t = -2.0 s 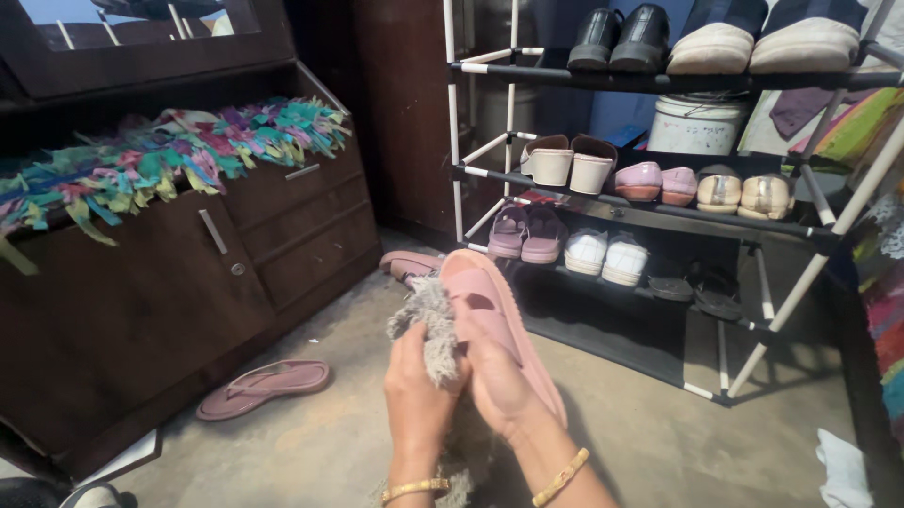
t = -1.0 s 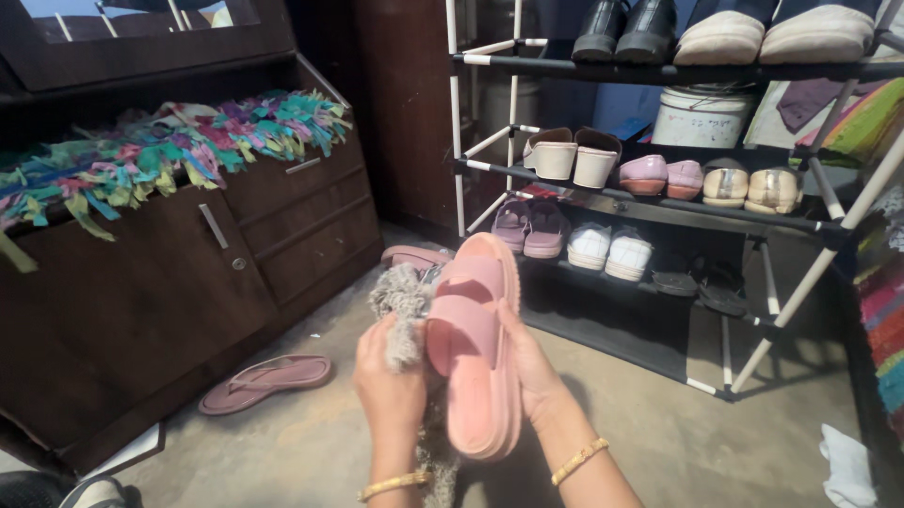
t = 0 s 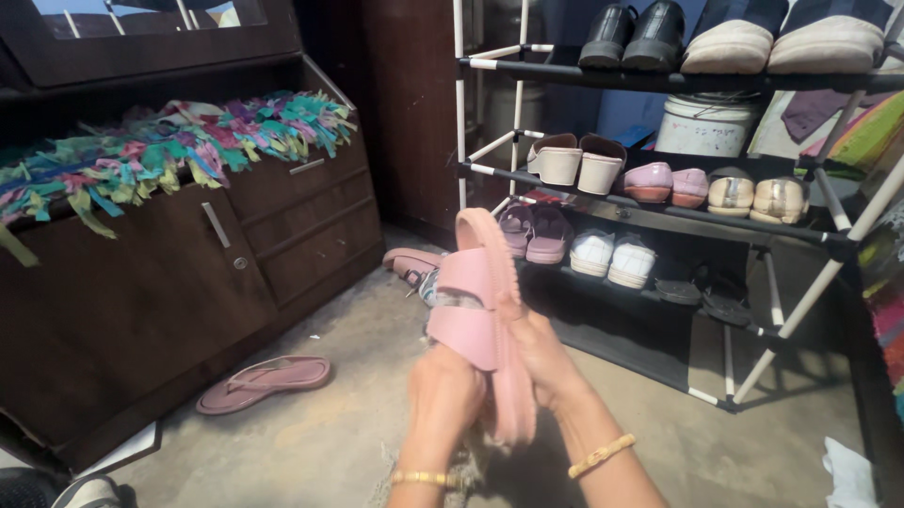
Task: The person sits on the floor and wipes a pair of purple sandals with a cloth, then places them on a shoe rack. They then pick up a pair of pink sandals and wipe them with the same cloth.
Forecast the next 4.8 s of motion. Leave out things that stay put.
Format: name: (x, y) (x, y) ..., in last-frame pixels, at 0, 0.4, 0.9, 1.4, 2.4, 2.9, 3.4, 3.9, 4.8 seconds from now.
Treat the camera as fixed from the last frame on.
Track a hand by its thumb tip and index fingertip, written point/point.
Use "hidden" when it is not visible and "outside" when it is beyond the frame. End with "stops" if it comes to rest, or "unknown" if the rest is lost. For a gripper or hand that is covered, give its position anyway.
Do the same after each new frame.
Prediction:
pink two-strap buckle sandal: (487, 325) (515, 325) (513, 320) (528, 325) (561, 320) (579, 310) (573, 305) (467, 304) (446, 384)
shaggy grey cloth: (452, 353) (493, 383) (473, 370) (463, 429) (493, 398) (486, 408) (482, 387) (433, 336) (389, 319)
left hand: (477, 354)/(477, 343) (497, 401)/(510, 340) (503, 346)/(506, 333) (509, 353)/(516, 324) (517, 374)/(510, 341) (484, 368)/(476, 342) (513, 405)/(508, 367) (467, 365)/(465, 321) (382, 290)/(385, 250)
right hand: (509, 297)/(480, 299) (551, 285)/(497, 285) (548, 285)/(499, 284) (558, 300)/(521, 286) (604, 298)/(563, 277) (588, 301)/(614, 290) (583, 293)/(602, 280) (477, 324)/(475, 291) (451, 363)/(443, 327)

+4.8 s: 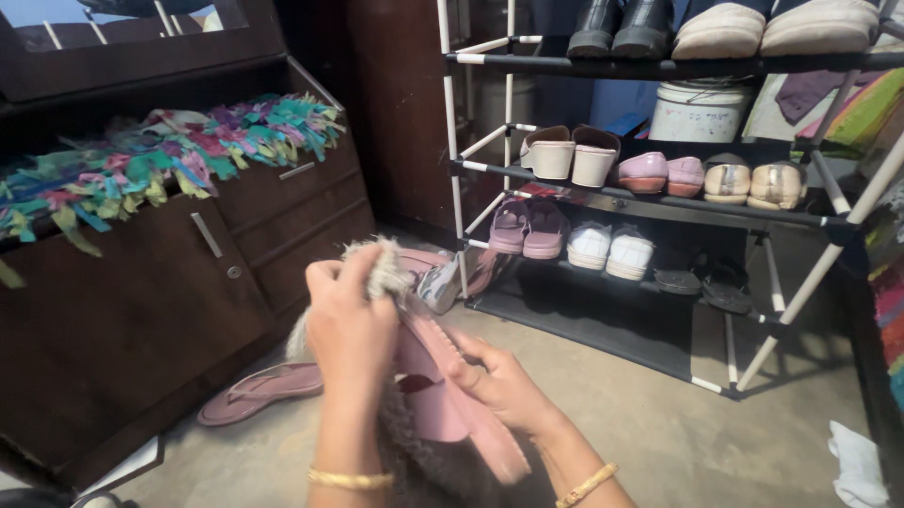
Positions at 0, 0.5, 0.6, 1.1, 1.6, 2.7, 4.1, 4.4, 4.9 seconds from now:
pink two-strap buckle sandal: (445, 388) (460, 387) (465, 382) (544, 325) (529, 335) (575, 318) (505, 325) (496, 331) (490, 342)
shaggy grey cloth: (384, 325) (389, 340) (392, 346) (485, 402) (475, 416) (495, 403) (427, 320) (411, 381) (408, 381)
left hand: (376, 294)/(378, 253) (384, 302)/(384, 274) (389, 312)/(386, 280) (482, 383)/(493, 349) (476, 371)/(479, 343) (507, 406)/(512, 377) (452, 363)/(443, 323) (402, 358)/(389, 326) (393, 351)/(377, 324)
right hand: (449, 367)/(441, 329) (488, 344)/(449, 347) (500, 335)/(451, 345) (593, 303)/(538, 291) (579, 306)/(528, 288) (623, 311)/(583, 284) (534, 307)/(511, 294) (528, 313)/(506, 296) (523, 314)/(494, 304)

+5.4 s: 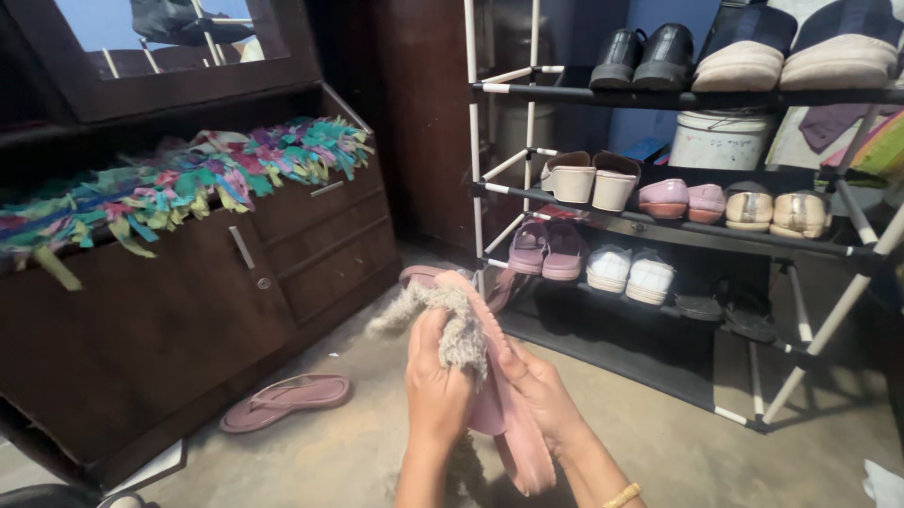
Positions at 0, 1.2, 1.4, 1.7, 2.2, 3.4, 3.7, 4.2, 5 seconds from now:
pink two-strap buckle sandal: (493, 381) (548, 362) (513, 374) (573, 352) (562, 343) (550, 345) (555, 338) (543, 337) (538, 341)
shaggy grey cloth: (445, 325) (460, 410) (449, 349) (508, 405) (505, 439) (445, 411) (464, 453) (503, 492) (503, 492)
left hand: (465, 347)/(444, 308) (431, 360)/(450, 348) (456, 342)/(468, 322) (506, 369)/(520, 357) (501, 433)/(523, 404) (431, 390)/(424, 354) (450, 399)/(459, 380) (511, 389)/(508, 381) (507, 393)/(506, 380)
right hand: (507, 353)/(481, 333) (592, 326)/(538, 322) (549, 334)/(505, 337) (621, 326)/(574, 314) (610, 317)/(565, 310) (603, 324)/(549, 309) (616, 318)/(551, 299) (603, 319)/(538, 308) (597, 321)/(531, 311)

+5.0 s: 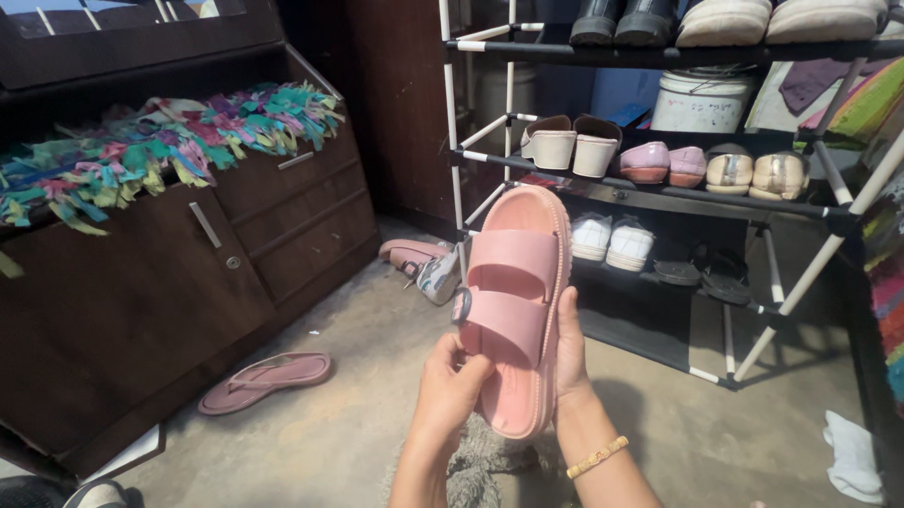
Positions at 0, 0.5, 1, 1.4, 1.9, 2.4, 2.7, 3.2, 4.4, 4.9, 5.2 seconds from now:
pink two-strap buckle sandal: (514, 310) (498, 311) (453, 300) (502, 320) (510, 335) (484, 335) (514, 324) (469, 362) (464, 370) (478, 359) (491, 353)
shaggy grey cloth: (480, 466) (480, 466) (480, 466) (480, 466) (474, 468) (410, 371) (454, 356) (436, 398) (440, 426) (357, 414) (471, 436)
left hand: (484, 363)/(483, 350) (469, 366)/(459, 336) (458, 357)/(426, 338) (463, 363)/(450, 349) (440, 416)/(431, 417) (484, 350)/(488, 337) (504, 369)/(493, 322) (415, 323)/(410, 309) (403, 331)/(399, 321) (418, 318)/(406, 306) (449, 359)/(442, 350)
right hand: (573, 287)/(507, 280) (544, 289)/(506, 288) (512, 300)/(494, 311) (535, 302)/(529, 295) (535, 304)/(530, 300) (528, 306)/(507, 313) (565, 294)/(537, 295) (515, 312)/(470, 305) (506, 314)/(451, 313) (464, 329)/(429, 323) (547, 301)/(494, 288)

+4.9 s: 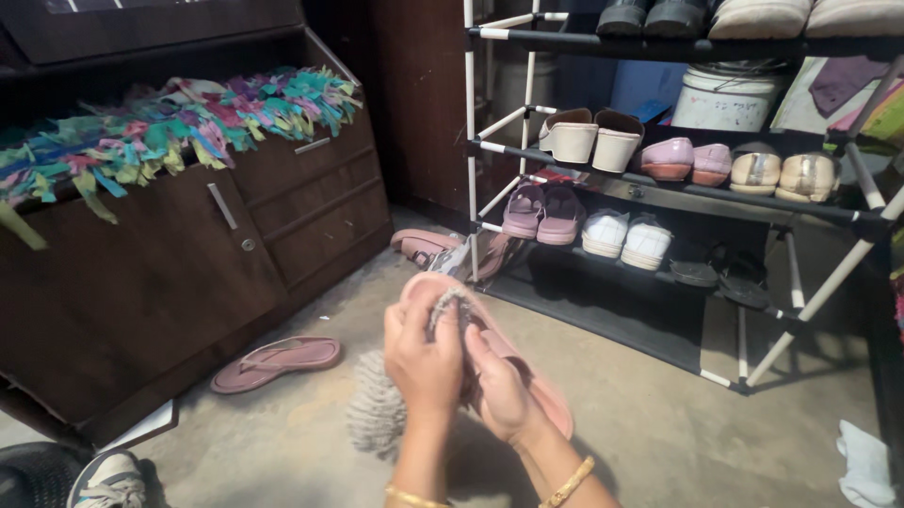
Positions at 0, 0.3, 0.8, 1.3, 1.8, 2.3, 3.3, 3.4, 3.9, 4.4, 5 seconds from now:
pink two-strap buckle sandal: (494, 353) (507, 348) (476, 352) (527, 342) (523, 326) (492, 333) (523, 384) (529, 422) (515, 377) stops
shaggy grey cloth: (388, 395) (488, 428) (442, 386) (491, 434) (515, 435) (468, 417) (506, 476) (499, 481) (480, 490) (471, 495) (469, 504)
left hand: (439, 308)/(427, 295) (465, 351)/(458, 342) (435, 317)/(424, 309) (488, 348)/(476, 341) (507, 348)/(495, 333) (467, 337)/(458, 331) (526, 415)/(494, 385) (506, 406)/(485, 392) (450, 385)/(434, 378) (426, 398)/(398, 385) (428, 368)/(410, 360)
right hand: (482, 322)/(446, 314) (567, 299)/(514, 283) (518, 304)/(461, 306) (583, 297)/(531, 282) (592, 288)/(538, 269) (556, 302)/(517, 299) (544, 328)/(527, 325) (546, 350)/(524, 357) (562, 344)/(538, 350) (488, 365)/(474, 363) (446, 346)/(442, 346)

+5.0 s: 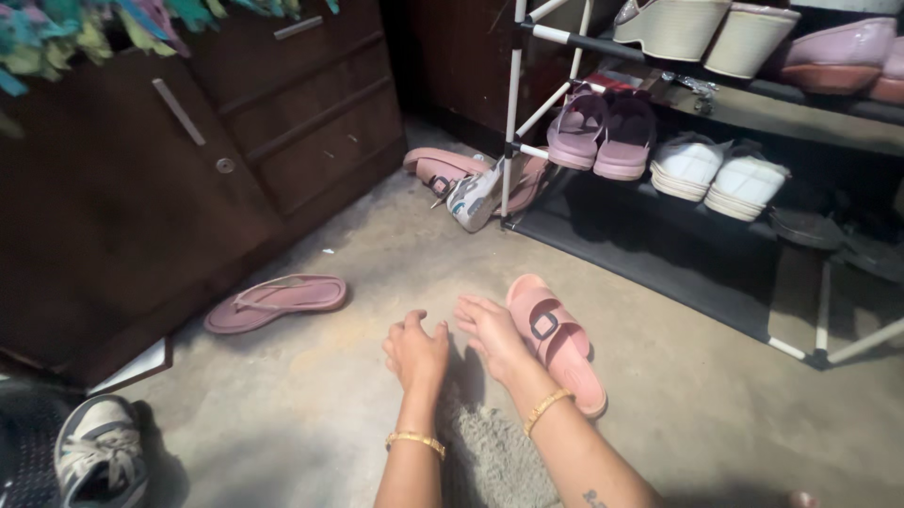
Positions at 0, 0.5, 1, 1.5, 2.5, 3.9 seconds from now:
grey and white sneaker: (476, 196) (476, 196) (477, 183) (478, 185) (318, 241) (339, 254)
left hand: (443, 326)/(422, 313) (466, 267)/(446, 246) (481, 216)/(447, 184) (477, 218)/(443, 178) (352, 252)/(312, 231) (470, 204)/(467, 194)
right hand: (465, 302)/(460, 298) (461, 247)/(464, 239) (467, 216)/(471, 217) (467, 213)/(484, 212) (451, 228)/(467, 222) (498, 225)/(507, 221)

